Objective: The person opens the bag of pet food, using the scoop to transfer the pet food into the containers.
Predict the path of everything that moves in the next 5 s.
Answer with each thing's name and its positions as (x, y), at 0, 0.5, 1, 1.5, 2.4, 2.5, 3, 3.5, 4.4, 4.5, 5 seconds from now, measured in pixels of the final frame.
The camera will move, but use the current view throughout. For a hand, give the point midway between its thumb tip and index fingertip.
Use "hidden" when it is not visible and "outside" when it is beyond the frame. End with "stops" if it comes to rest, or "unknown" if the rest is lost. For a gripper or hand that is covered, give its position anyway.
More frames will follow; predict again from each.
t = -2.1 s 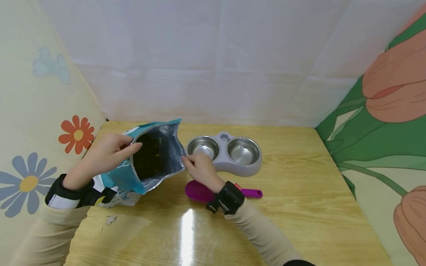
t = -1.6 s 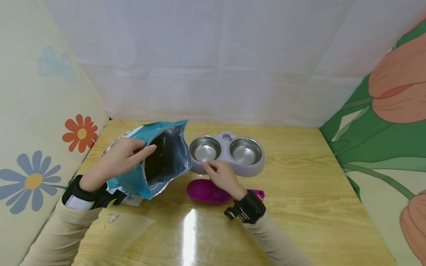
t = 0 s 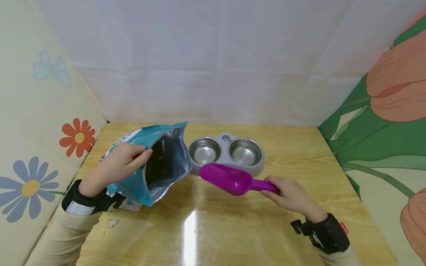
purple plastic scoop: (238, 182) (207, 159) (177, 159) (166, 168) (158, 171) (157, 170) (154, 170) (149, 163) (168, 157) (169, 157) (172, 157)
left hand: (153, 160) (152, 159) (151, 159) (151, 158) (147, 158) (147, 158) (144, 158) (145, 158) (142, 154) (142, 154) unknown
right hand: (270, 192) (247, 164) (207, 160) (188, 164) (172, 167) (172, 167) (170, 167) (165, 165) (194, 159) (196, 160) (200, 160)

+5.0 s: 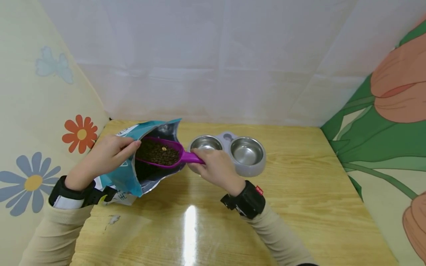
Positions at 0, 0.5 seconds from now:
purple plastic scoop: (172, 154) (192, 153)
right hand: (200, 158) (224, 156)

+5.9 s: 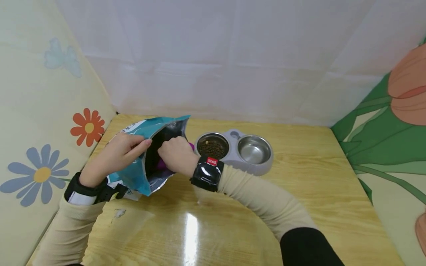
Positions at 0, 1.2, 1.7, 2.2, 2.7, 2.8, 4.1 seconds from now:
purple plastic scoop: (164, 161) (167, 151) (178, 149) (189, 149) (224, 144) (235, 144) (278, 151)
right hand: (176, 156) (187, 153) (201, 155) (218, 156) (254, 156) (265, 157) (305, 152)

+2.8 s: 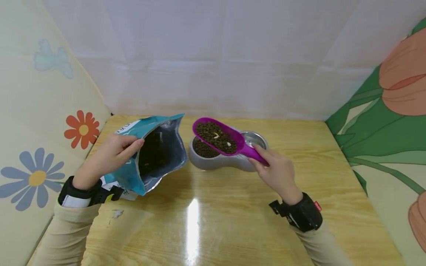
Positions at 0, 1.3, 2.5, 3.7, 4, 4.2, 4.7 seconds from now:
purple plastic scoop: (230, 141) (272, 147) (287, 147) (293, 160) (292, 160) stops
right hand: (260, 153) (300, 146) (313, 155) (311, 177) (308, 179) (307, 181) (294, 170)

